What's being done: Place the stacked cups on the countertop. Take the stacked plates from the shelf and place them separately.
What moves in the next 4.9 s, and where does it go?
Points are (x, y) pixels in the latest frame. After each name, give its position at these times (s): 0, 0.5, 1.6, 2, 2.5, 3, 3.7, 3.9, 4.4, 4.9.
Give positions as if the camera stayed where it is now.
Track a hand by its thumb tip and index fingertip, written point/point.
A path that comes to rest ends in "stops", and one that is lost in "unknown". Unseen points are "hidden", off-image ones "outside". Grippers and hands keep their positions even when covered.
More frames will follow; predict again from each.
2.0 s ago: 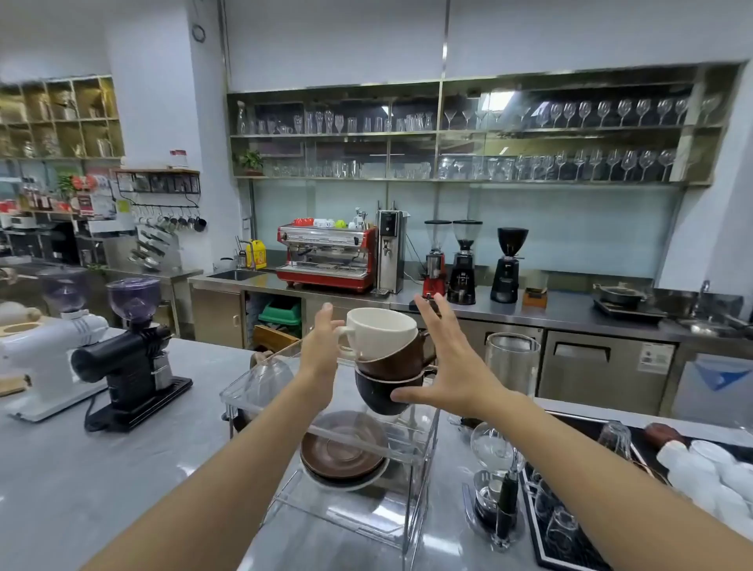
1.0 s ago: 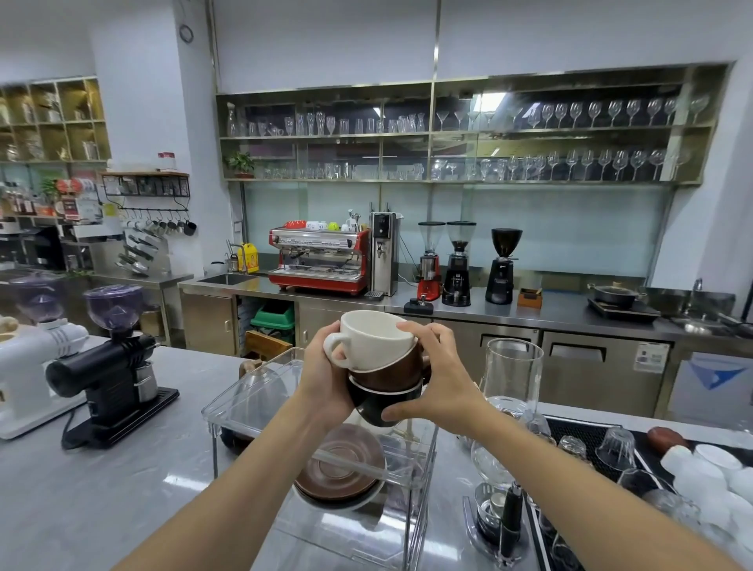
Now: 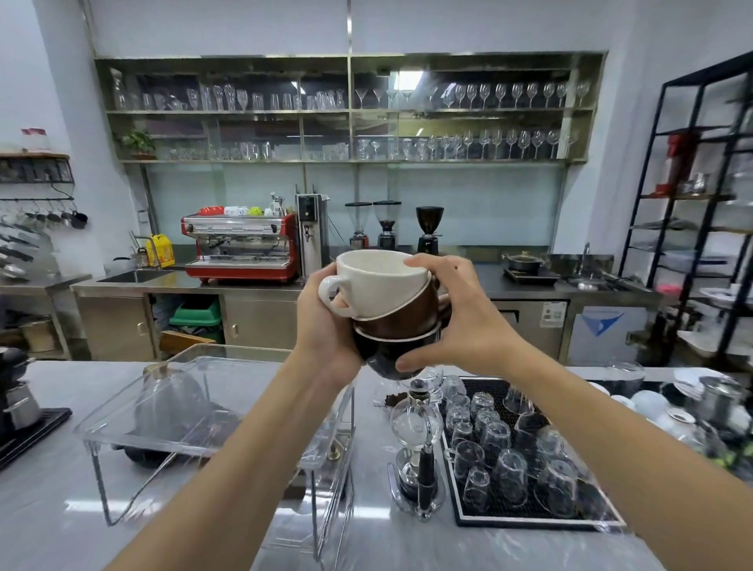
white cup: (379, 281) (418, 308) (417, 468) (410, 489) (407, 496) (405, 497) (402, 507) stops
brown cup: (402, 320) (440, 344) (436, 512) (428, 535) (426, 541) (424, 543) (423, 555) (418, 549) stops
black cup: (394, 356) (432, 378) (430, 542) (424, 564) (422, 566) (420, 562) outside (413, 570) stops
left hand: (345, 266)/(385, 268) (385, 292)/(422, 294) (380, 454)/(412, 455) (374, 479)/(400, 478) (375, 486)/(403, 482) (374, 488)/(404, 484) (372, 501)/(400, 508) (360, 530)/(387, 520) outside outside
right hand: (400, 365)/(404, 264) (438, 390)/(444, 293) (430, 567)/(434, 459) outside/(426, 484) outside/(423, 493) outside/(421, 496) outside/(418, 494) outside/(429, 480) outside/(399, 535) outside

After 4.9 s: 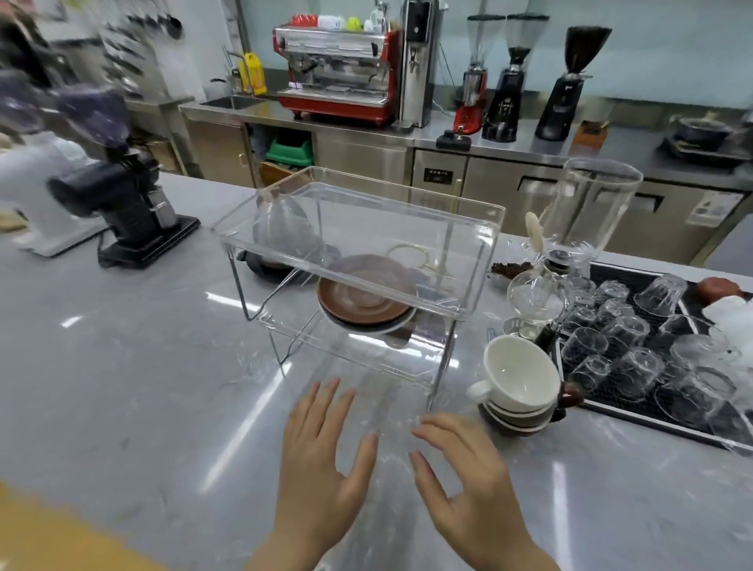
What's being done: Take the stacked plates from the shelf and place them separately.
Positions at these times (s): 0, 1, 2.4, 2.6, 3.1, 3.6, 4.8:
brown saucer: (366, 290) (366, 290) (358, 288) (352, 297) (320, 354) (327, 448) (501, 517)
black saucer: (365, 326) (365, 326) (348, 340) (340, 354) (308, 422) (309, 536) outside
left hand: (371, 436)/(356, 389) (330, 327)/(323, 293) (344, 283)/(347, 259) (335, 277)/(333, 255) (296, 331)/(281, 301) (303, 438)/(286, 410) (500, 521)/(480, 488)
right hand: (415, 449)/(415, 430) (349, 342)/(380, 294) (371, 296)/(379, 274) (360, 306)/(374, 268) (330, 364)/(372, 325) (341, 473)/(394, 422) (530, 542)/(568, 501)

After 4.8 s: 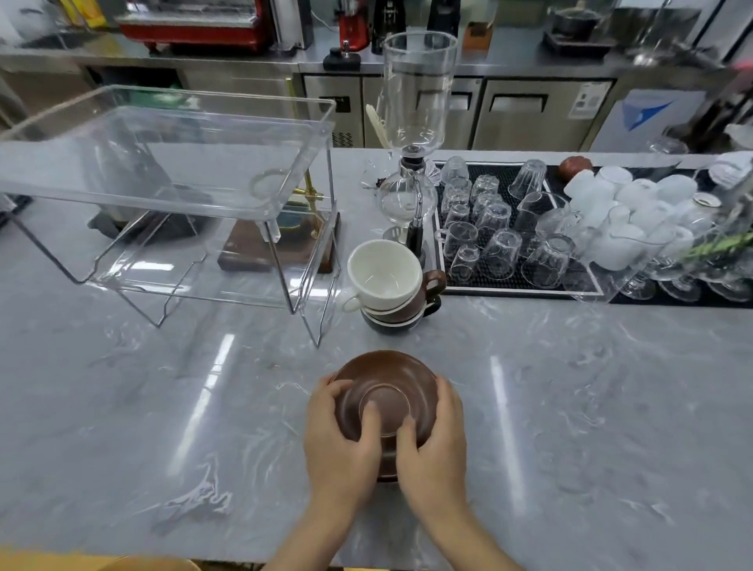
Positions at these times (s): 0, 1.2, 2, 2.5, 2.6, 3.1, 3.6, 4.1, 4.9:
brown saucer: (386, 403) (385, 404) (385, 405) (386, 408) (386, 407) (423, 394) (503, 371) (524, 345) (527, 342)
black saucer: (387, 477) (386, 469) hidden hidden hidden (375, 406) stops
left hand: (374, 405)/(356, 383) (343, 398)/(337, 374) (338, 393)/(318, 425) (335, 398)/(318, 430) (336, 398)/(318, 430) (372, 379)/(353, 409) (459, 346)/(433, 372) (486, 322)/(463, 341) (493, 322)/(471, 333)
right hand: (408, 414)/(438, 373) (418, 411)/(438, 368) (429, 392)/(456, 422) (432, 396)/(456, 425) (432, 397)/(456, 425) (471, 386)/(500, 420) (555, 372)/(580, 409) (569, 344)/(593, 373) (570, 340)/(590, 367)

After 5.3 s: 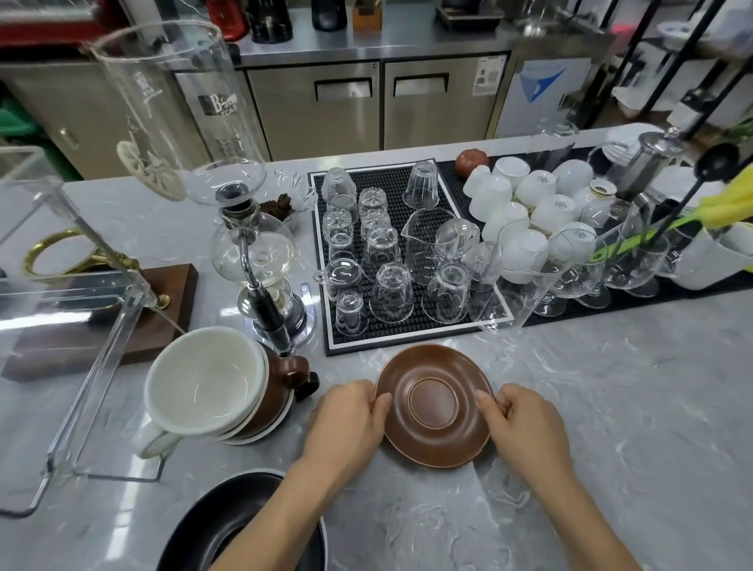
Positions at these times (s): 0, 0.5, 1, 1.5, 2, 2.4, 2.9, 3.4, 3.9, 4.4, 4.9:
black saucer: (240, 536) (240, 536) (240, 536) (240, 536) (265, 549) (269, 538) (304, 519) (399, 516) (463, 550) (463, 544) (463, 541)
left hand: (389, 393)/(360, 418) (391, 398)/(361, 427) (326, 517)/(303, 510) outside outside outside outside outside/(303, 570) outside outside outside
right hand: (482, 392)/(508, 425) (472, 394)/(513, 431) (372, 494)/(394, 488) (292, 565)/(311, 536) (295, 552)/outside (302, 542)/(323, 566) (346, 543)/(354, 545) (461, 551)/(473, 556) outside outside outside

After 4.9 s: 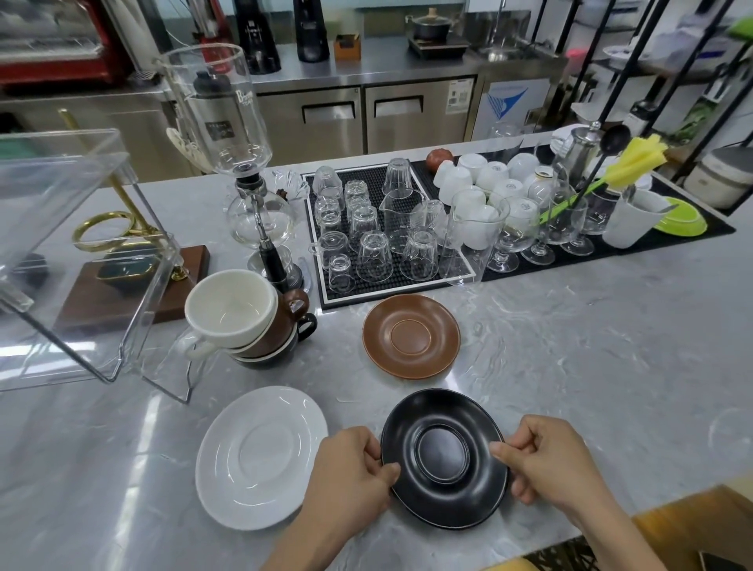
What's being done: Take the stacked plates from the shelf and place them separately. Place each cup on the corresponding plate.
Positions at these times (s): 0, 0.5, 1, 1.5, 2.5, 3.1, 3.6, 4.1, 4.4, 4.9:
white cup: (231, 308) (231, 308) (231, 308) (231, 308) (230, 304) (217, 303) (218, 366) (234, 420) (249, 430) (247, 442)
black saucer: (444, 457) (446, 439) stops
left hand: (394, 464)/(382, 466) (357, 441)/(337, 449) (242, 414)/(223, 409) (212, 385)/(193, 369) (185, 356)/(195, 339) (165, 367)/(177, 348) (158, 438)/(170, 417) (177, 480)/(196, 462) (188, 488)/(209, 474) (193, 489)/(214, 477)
right hand: (493, 451)/(516, 459) (442, 428)/(468, 433) (338, 398)/(343, 372) (284, 352)/(282, 305) (242, 339)/(239, 251) (232, 351)/(229, 241) (225, 428)/(234, 303) (269, 369)/(240, 382) (290, 375)/(276, 372) (295, 380)/(259, 400)

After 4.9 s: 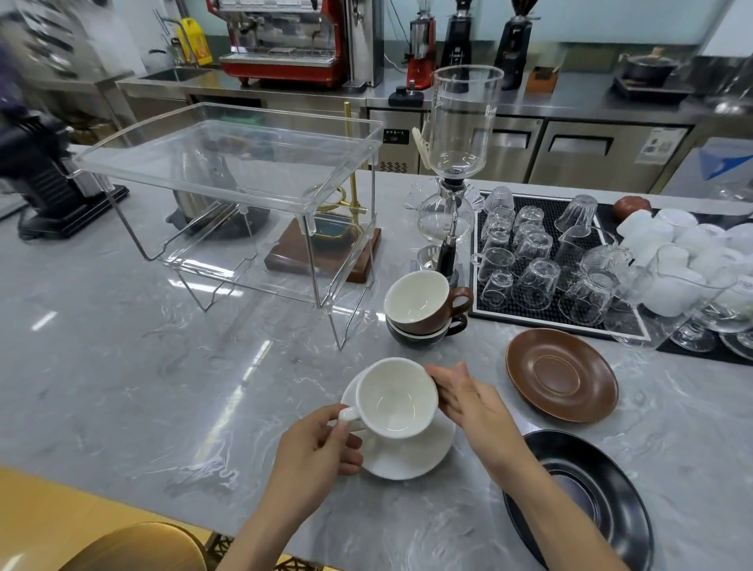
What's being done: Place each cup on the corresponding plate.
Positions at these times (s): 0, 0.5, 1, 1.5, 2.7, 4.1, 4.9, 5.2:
brown cup: (420, 301) (420, 301) (420, 301) (420, 301) (431, 282) (541, 283) (608, 312) (624, 330)
left hand: (344, 416)/(360, 414) (345, 409)/(344, 410) (347, 406)/(342, 390) (382, 365)/(372, 335) (438, 332)/(414, 273) (547, 339)/(513, 274) (552, 309)/(552, 283) (569, 322)/(563, 293)
right hand: (456, 363)/(420, 368) (430, 393)/(423, 380) (427, 396)/(428, 379) (456, 363)/(450, 347) (463, 297)/(464, 287) (571, 305)/(567, 315) (652, 335)/(636, 347) (672, 351)/(651, 365)

